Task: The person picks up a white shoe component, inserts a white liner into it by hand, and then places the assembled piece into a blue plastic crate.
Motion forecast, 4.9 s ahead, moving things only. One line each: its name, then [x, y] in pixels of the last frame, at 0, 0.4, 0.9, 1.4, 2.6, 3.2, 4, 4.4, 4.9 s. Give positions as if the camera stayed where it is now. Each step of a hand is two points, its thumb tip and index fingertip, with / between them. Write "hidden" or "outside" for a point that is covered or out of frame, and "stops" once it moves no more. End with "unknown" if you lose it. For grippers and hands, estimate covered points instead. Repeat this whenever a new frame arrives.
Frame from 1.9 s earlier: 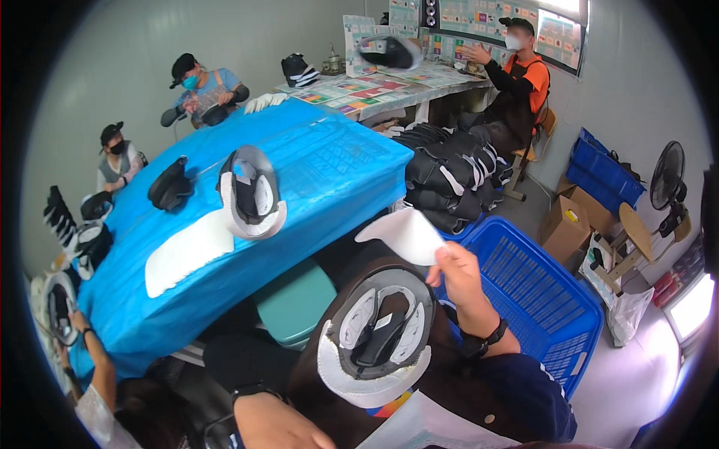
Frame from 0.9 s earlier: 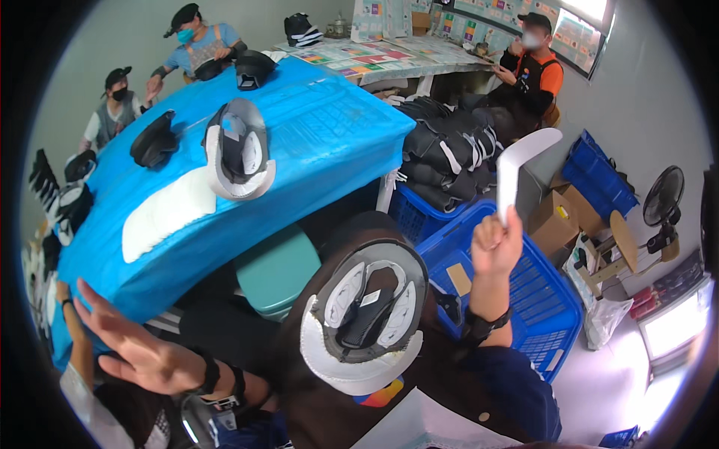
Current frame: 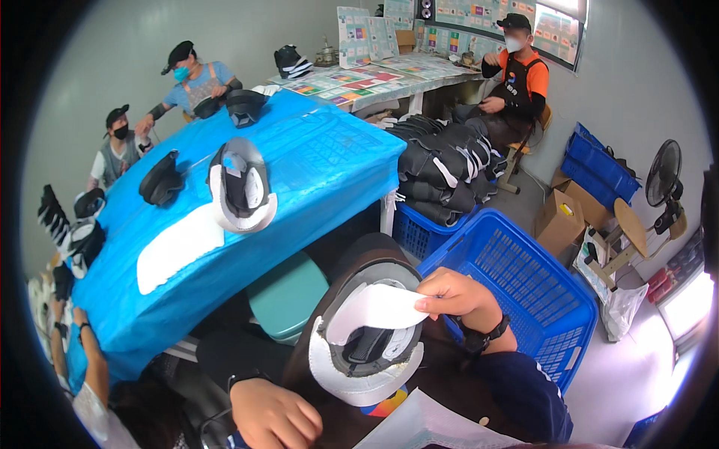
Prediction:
black and gray shoe upper with white rim: [368, 341] [368, 341] [368, 341] [368, 341] [368, 341] [368, 327] [405, 344] [396, 344] [384, 348]
white curved liner: [375, 308] [373, 249] [382, 244] [428, 199] [379, 236] [419, 219] [390, 250] [384, 277] [376, 269]
left hand: outside [315, 348]/[300, 298] [278, 440]/[274, 445] [203, 423]/[195, 397] [332, 309]/[300, 276] [339, 318]/[339, 279] [353, 336]/[354, 316] [349, 349]/[346, 332] [363, 335]/[351, 346]
right hand: [417, 304]/[424, 314] [410, 267]/[421, 284] [419, 260]/[415, 273] [460, 229]/[449, 241] [416, 257]/[405, 266] [428, 256]/[413, 255] [419, 273]/[404, 275] [417, 285]/[413, 303] [409, 286]/[415, 301]

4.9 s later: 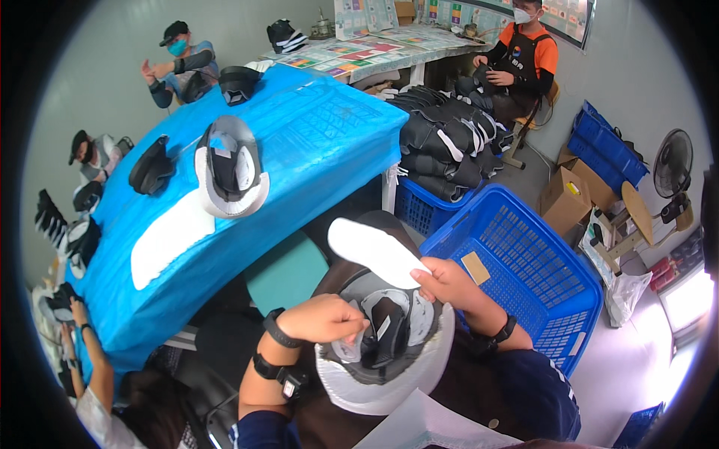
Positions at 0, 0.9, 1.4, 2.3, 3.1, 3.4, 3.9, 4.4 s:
black and gray shoe upper with white rim: [386, 339] [402, 328] [401, 334] [397, 329] [399, 337] [397, 341] [394, 347] [395, 351]
white curved liner: [376, 250] [398, 225] [401, 237] [378, 265] [386, 296] [389, 282] [386, 286] [386, 298]
left hand: [364, 323]/[352, 335] [332, 291]/[355, 317] [331, 310]/[345, 334] [342, 277]/[344, 293] [355, 293]/[357, 303] [354, 290]/[354, 301] [356, 306]/[345, 311] [356, 314]/[347, 317]
right hand: [412, 268]/[419, 285] [429, 252]/[421, 268] [436, 252]/[425, 268] [417, 273]/[421, 284] [417, 288]/[428, 291] [418, 275]/[426, 277] [416, 286]/[426, 287] [419, 303]/[433, 303]

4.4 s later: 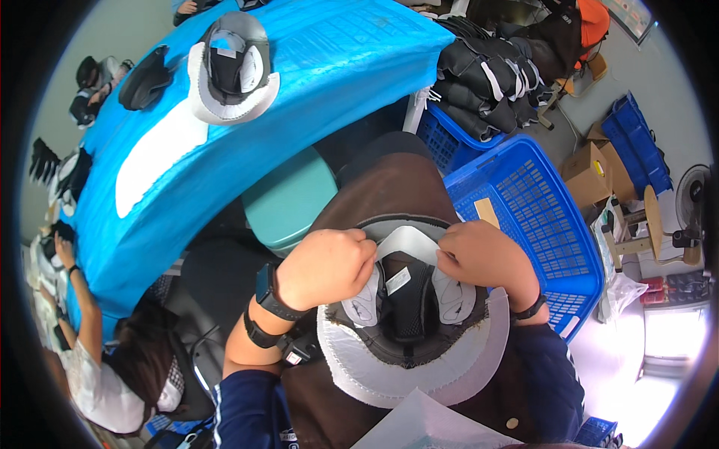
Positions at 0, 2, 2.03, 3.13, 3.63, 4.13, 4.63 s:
white curved liner: [407, 242] [405, 226] [405, 226] [391, 235] [401, 225] [404, 228] [400, 224]
left hand: [369, 258]/[357, 260] [398, 241]/[395, 195] [397, 239]/[393, 197] [376, 269]/[368, 235] [381, 226]/[383, 238] [381, 230]/[372, 233] [377, 227]/[366, 221]
right hand: [442, 255]/[458, 257] [418, 218]/[416, 207] [418, 217]/[416, 207] [416, 226]/[408, 216] [423, 221]/[401, 210] [416, 224]/[399, 211] [424, 229]/[419, 213]

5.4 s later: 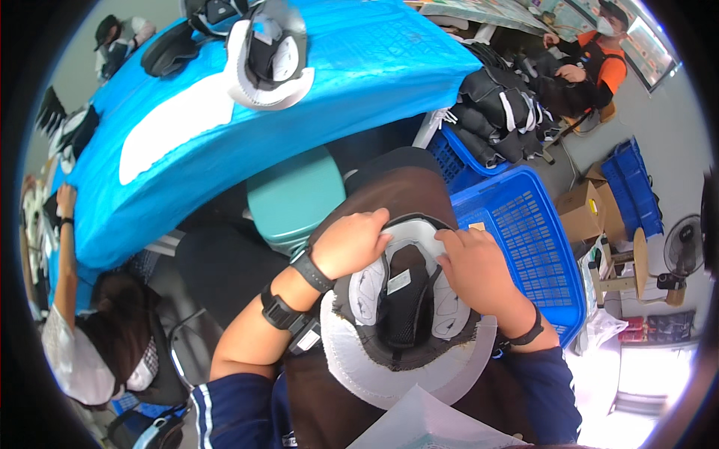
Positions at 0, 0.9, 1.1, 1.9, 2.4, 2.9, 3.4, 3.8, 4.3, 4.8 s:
white curved liner: [410, 232] [398, 243] [394, 239] [394, 248] [398, 244] [404, 241] [417, 239] [423, 243] [420, 241] [420, 257]
left hand: [389, 237]/[379, 225] [381, 256]/[393, 230] [380, 257]/[400, 229] [374, 250]/[391, 235] [383, 229]/[382, 227] [386, 238]/[398, 224] [400, 270]/[393, 255] [389, 264]/[386, 260] [396, 257]/[394, 252] [405, 266]/[402, 260]
right hand: [447, 259]/[443, 241] [427, 251]/[414, 239] [407, 248]/[384, 236] [413, 261]/[406, 255] [418, 278]/[415, 274] [417, 252]/[399, 246] [423, 255]/[411, 245] [436, 249]/[442, 239] [430, 239]/[439, 236] [429, 251]/[438, 247]

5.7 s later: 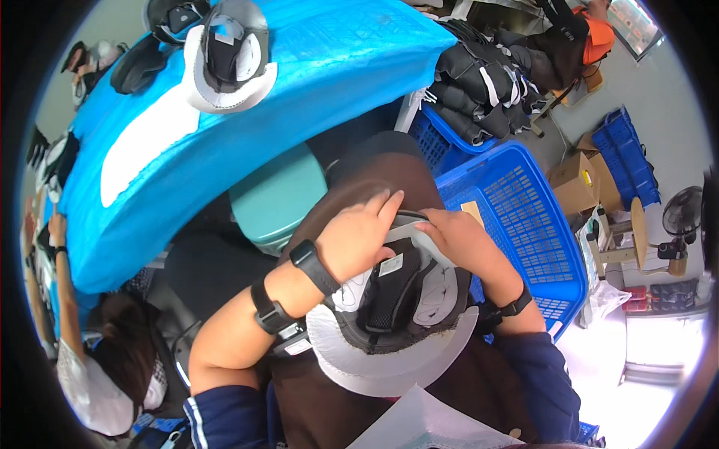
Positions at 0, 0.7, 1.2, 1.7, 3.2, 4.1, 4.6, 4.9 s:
black and gray shoe upper with white rim: [392, 303] [393, 305] [394, 305] [401, 301] [406, 301] [392, 296] [394, 300] [407, 316]
white curved liner: [407, 230] [401, 221] [398, 222] [431, 229] [433, 232] [422, 237] [418, 223] [407, 221]
left hand: [393, 246]/[399, 198] [391, 234]/[385, 228] [385, 227]/[379, 221] [416, 220]/[406, 208] [425, 218]/[413, 213] [410, 230]/[399, 217] [397, 214]/[380, 205] [404, 266]/[380, 249]
right hand: [419, 227]/[422, 221] [419, 213]/[428, 211] [415, 215]/[422, 212] [450, 234]/[429, 215] [573, 326]/[634, 300] [462, 195]/[442, 110] [565, 430]/[578, 417] [438, 275]/[412, 235]

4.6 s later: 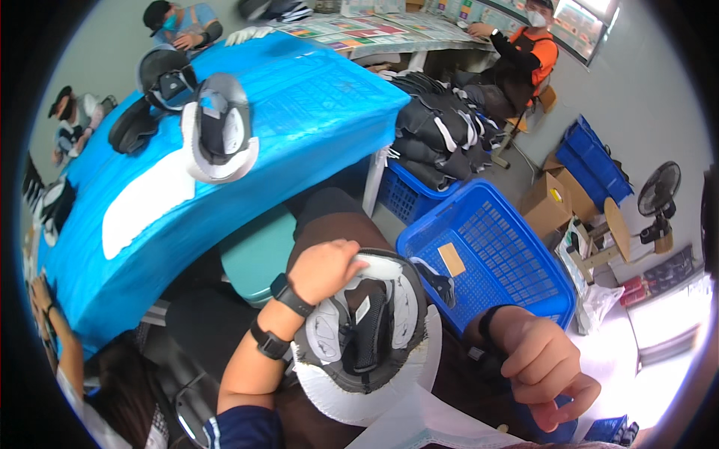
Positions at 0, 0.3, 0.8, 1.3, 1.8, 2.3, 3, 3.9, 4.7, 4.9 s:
black and gray shoe upper with white rim: [366, 335] [366, 334] [352, 336] [360, 338] [355, 326] [359, 195] [361, 242] [362, 250] [370, 237] [356, 220]
white curved liner: [379, 268] [369, 268] [354, 268] [364, 273] [353, 254] hidden hidden hidden hidden hidden
left hand: [359, 263]/[344, 258] [358, 297]/[342, 290] [340, 275]/[346, 252] [343, 284]/[322, 281] [330, 270]/[310, 272] [319, 185]/[308, 159] [332, 220]/[324, 204] [332, 234]/[338, 200] [328, 253]/[336, 212] [339, 250]/[360, 230]
right hand: [540, 409]/[546, 394] [382, 299]/[362, 273] [369, 275]/[373, 256] [388, 285]/[397, 273] [378, 269]/[396, 270] [386, 178]/[396, 171] [375, 218]/[386, 219] [385, 228]/[374, 205] [403, 234]/[405, 198] [400, 242]/[406, 202]

